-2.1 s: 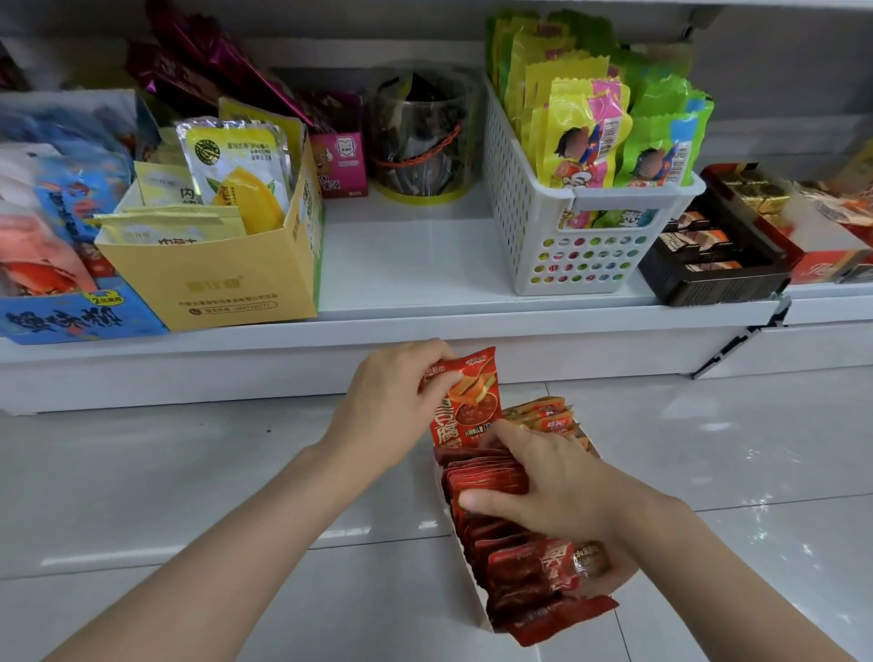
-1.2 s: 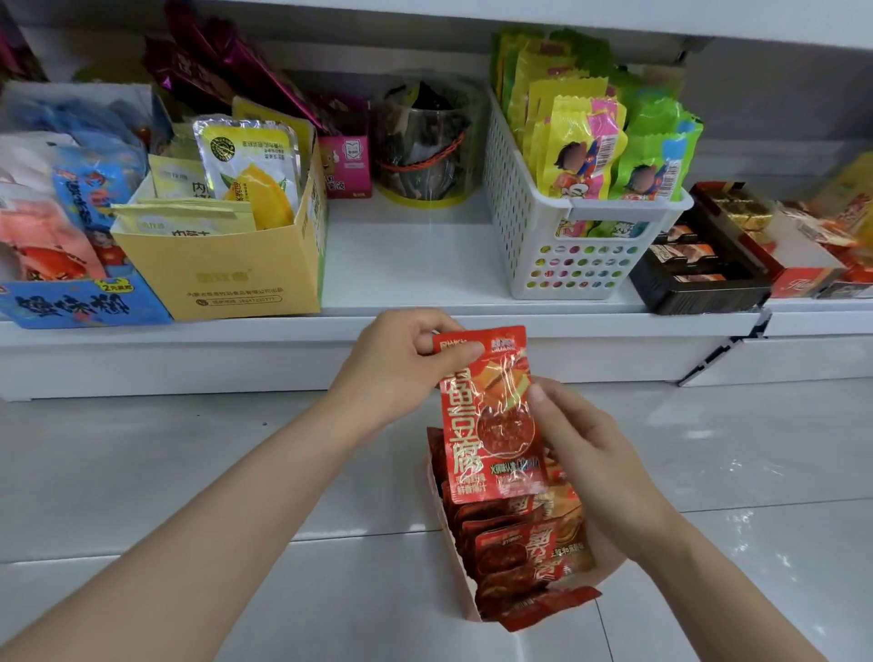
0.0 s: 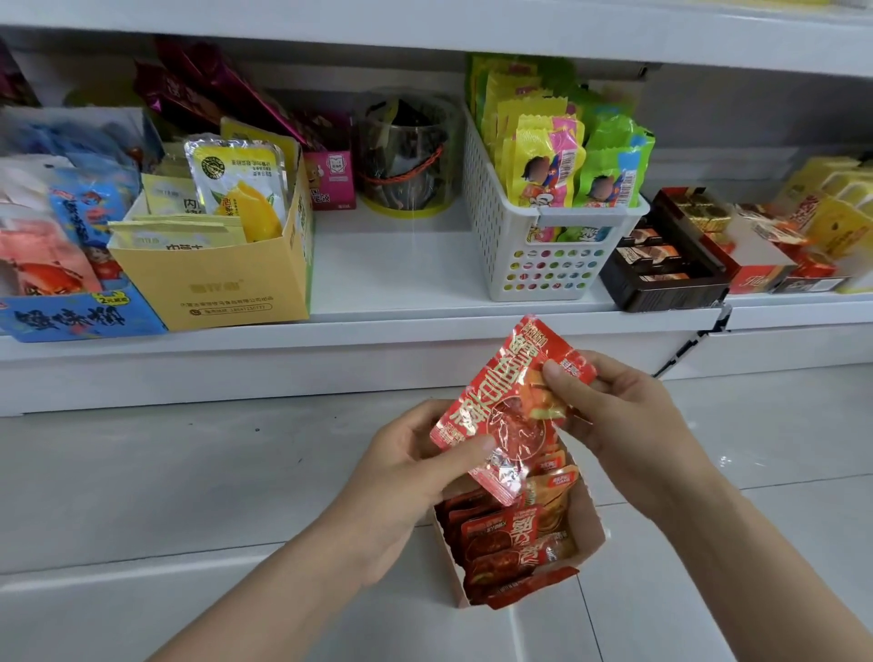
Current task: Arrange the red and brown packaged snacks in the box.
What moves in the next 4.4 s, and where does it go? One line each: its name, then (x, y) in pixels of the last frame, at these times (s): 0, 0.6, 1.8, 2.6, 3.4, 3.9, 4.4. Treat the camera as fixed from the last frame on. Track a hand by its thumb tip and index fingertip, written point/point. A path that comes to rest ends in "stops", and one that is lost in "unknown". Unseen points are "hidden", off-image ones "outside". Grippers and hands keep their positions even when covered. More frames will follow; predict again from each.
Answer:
red snack packet: (514, 408) (502, 429) (503, 327) (461, 411) (463, 439) hidden hidden
stack of red snack packets: (458, 455) (458, 455) (458, 455) (458, 455) (458, 455) (466, 471) (486, 479)
left hand: (496, 440)/(491, 409) (506, 463)/(513, 439) (465, 297)/(480, 298) (444, 393)/(449, 400) (465, 424)/(448, 444) (466, 461)/(464, 442) (482, 481)/(472, 442)
right hand: (547, 369)/(535, 365) (523, 383)/(498, 385) (528, 345)/(534, 338) (480, 449)/(470, 445) (478, 450)/(482, 437) (486, 475)/(498, 444) (496, 508)/(512, 476)

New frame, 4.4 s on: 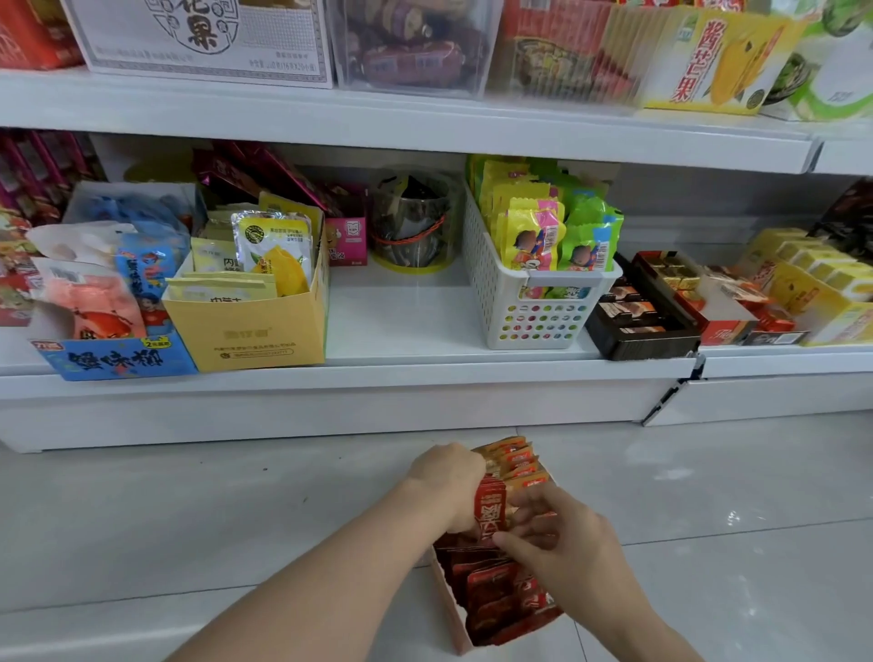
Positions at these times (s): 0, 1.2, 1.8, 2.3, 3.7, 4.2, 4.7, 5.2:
stack of red snack packets: (484, 508) (470, 506) (460, 500) (458, 466) (449, 517) (426, 480) (444, 469) (465, 460)
left hand: (481, 520)/(471, 482) (475, 498)/(483, 480) (458, 456)/(445, 460) (429, 436)/(423, 454) (461, 537)/(470, 504) (453, 486)/(432, 430) (473, 470)/(428, 422) (491, 487)/(448, 431)
right hand: (494, 544)/(508, 512) (481, 533)/(503, 529) (475, 534)/(500, 489) (495, 504)/(483, 482) (481, 496)/(485, 469) (484, 517)/(487, 502) (476, 539)/(485, 500) (460, 506)/(480, 479)

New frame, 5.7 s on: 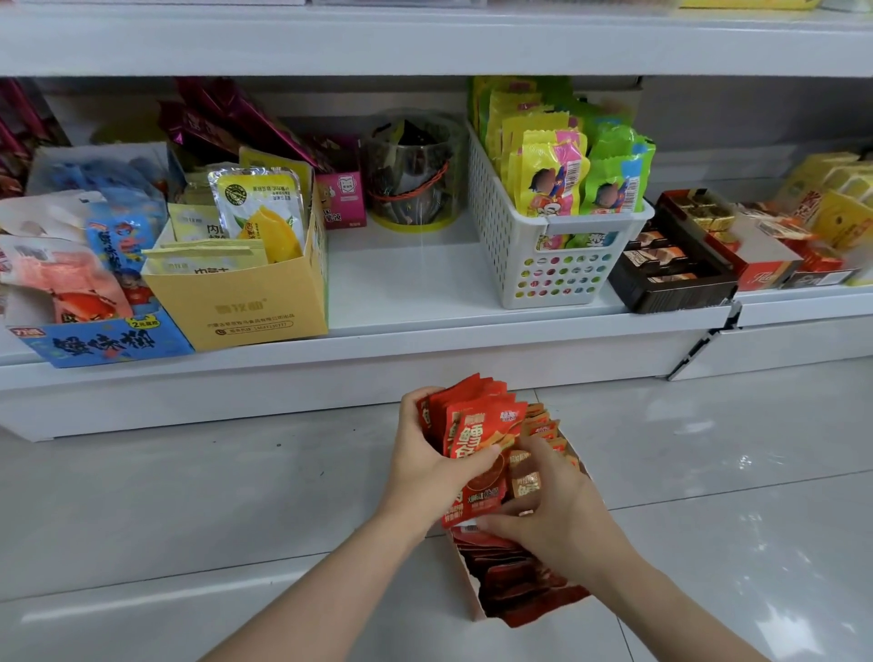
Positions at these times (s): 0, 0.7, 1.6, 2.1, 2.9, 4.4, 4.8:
stack of red snack packets: (476, 448) (477, 452) (469, 445) (488, 462) stops
stack of red snack packets: (517, 580) (517, 580) (518, 546) (528, 574) (506, 552) (536, 478) (556, 488)
left hand: (504, 449)/(453, 394) (463, 480)/(462, 395) (483, 450)/(462, 397) (532, 596)/(526, 505) (504, 543)/(500, 501) (545, 504)/(499, 433) (539, 494)/(511, 407)
right hand: (468, 518)/(501, 436) (476, 523)/(493, 443) (506, 568)/(496, 480) (516, 578)/(504, 519) (504, 556)/(510, 490) (557, 478)/(542, 438) (555, 485)/(553, 421)

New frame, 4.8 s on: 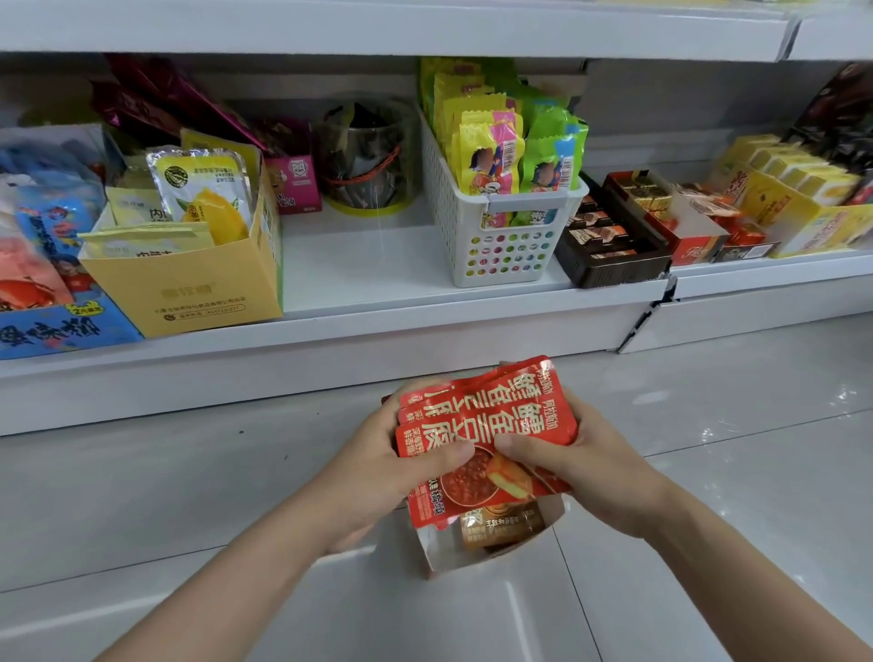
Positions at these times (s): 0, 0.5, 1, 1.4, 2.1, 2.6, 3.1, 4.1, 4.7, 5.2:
stack of red snack packets: (487, 441) (486, 438) (459, 431) (473, 451) (426, 463) (446, 469) (461, 464) (451, 492) (450, 498) (419, 477)
cardboard snack box: (482, 491) (482, 491) (482, 491) (482, 491) (482, 491) (482, 491) (482, 491) (482, 491) (482, 491) (452, 463)
left hand: (480, 453)/(458, 377) (475, 458)/(453, 384) (482, 469)/(452, 380) (500, 478)/(447, 384) (436, 489)/(401, 401) (458, 479)/(410, 399) (471, 474)/(424, 390) (453, 517)/(442, 424) (446, 489)/(432, 408) (399, 434)/(393, 387)
right hand: (496, 444)/(497, 388) (500, 446)/(497, 385) (493, 425)/(487, 369) (466, 434)/(472, 352) (529, 451)/(519, 431) (507, 451)/(511, 441) (511, 447)/(509, 392) (449, 526)/(464, 450) (468, 518)/(462, 474) (436, 478)/(446, 460)

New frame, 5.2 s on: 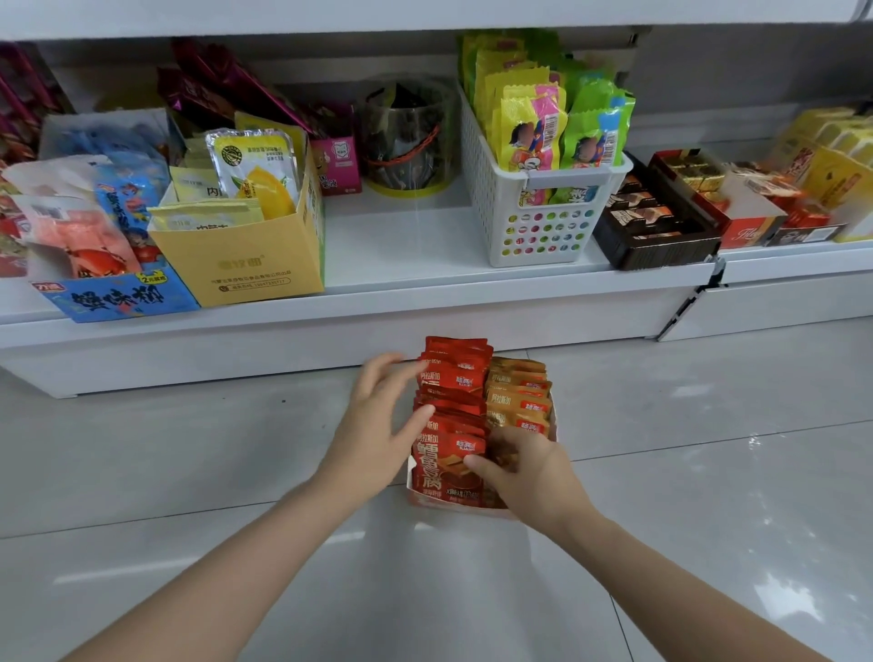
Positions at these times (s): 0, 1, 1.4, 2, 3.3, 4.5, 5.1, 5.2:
stack of red snack packets: (449, 450) (472, 446) (473, 448) (473, 448) (468, 440) (467, 431) stops
cardboard snack box: (482, 437) (503, 426) stops
left hand: (431, 407)/(426, 362) (465, 363)/(451, 340) (495, 392)/(489, 348) (501, 373)/(481, 323) (443, 479)/(444, 462) (442, 408)/(447, 351) (458, 405)/(456, 393) (455, 395)/(453, 387)
right hand: (466, 452)/(476, 436) (481, 408)/(487, 394) (529, 416)/(525, 392) (556, 425)/(554, 409) (501, 421)/(499, 445) (489, 424)/(475, 429) (483, 427)/(488, 437) (484, 422)/(487, 434)

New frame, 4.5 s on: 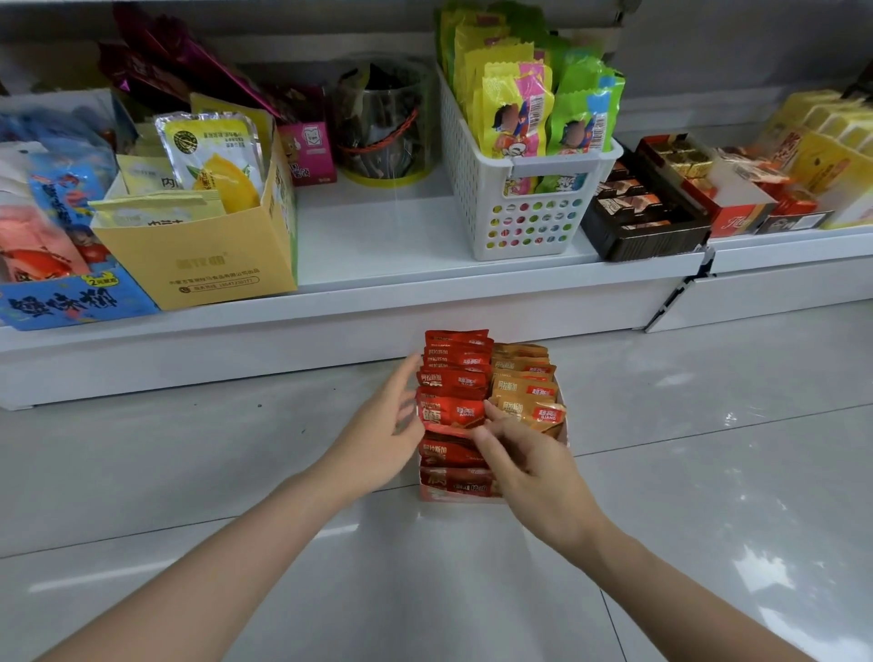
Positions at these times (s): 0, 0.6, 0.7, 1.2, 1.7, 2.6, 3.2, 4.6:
stack of red snack packets: (453, 437) (455, 439) (456, 435) (449, 437) (451, 438) (455, 402) stops
brown snack packet: (529, 423) (529, 423) (529, 423) (529, 423) (529, 423) (543, 439) (688, 349) (656, 344)
left hand: (426, 411)/(431, 350) (444, 407)/(441, 394) (440, 396)/(438, 387) (422, 380)/(429, 377) (433, 379)/(441, 387) (487, 356)/(487, 321) (587, 414)/(615, 386) (567, 401)/(554, 389)
right hand: (476, 427)/(461, 433) (470, 430)/(476, 441) (471, 425)/(474, 437) (471, 412)/(480, 390) (478, 409)/(476, 392) (529, 436)/(531, 418) (646, 295)/(644, 298) (688, 276)/(598, 301)

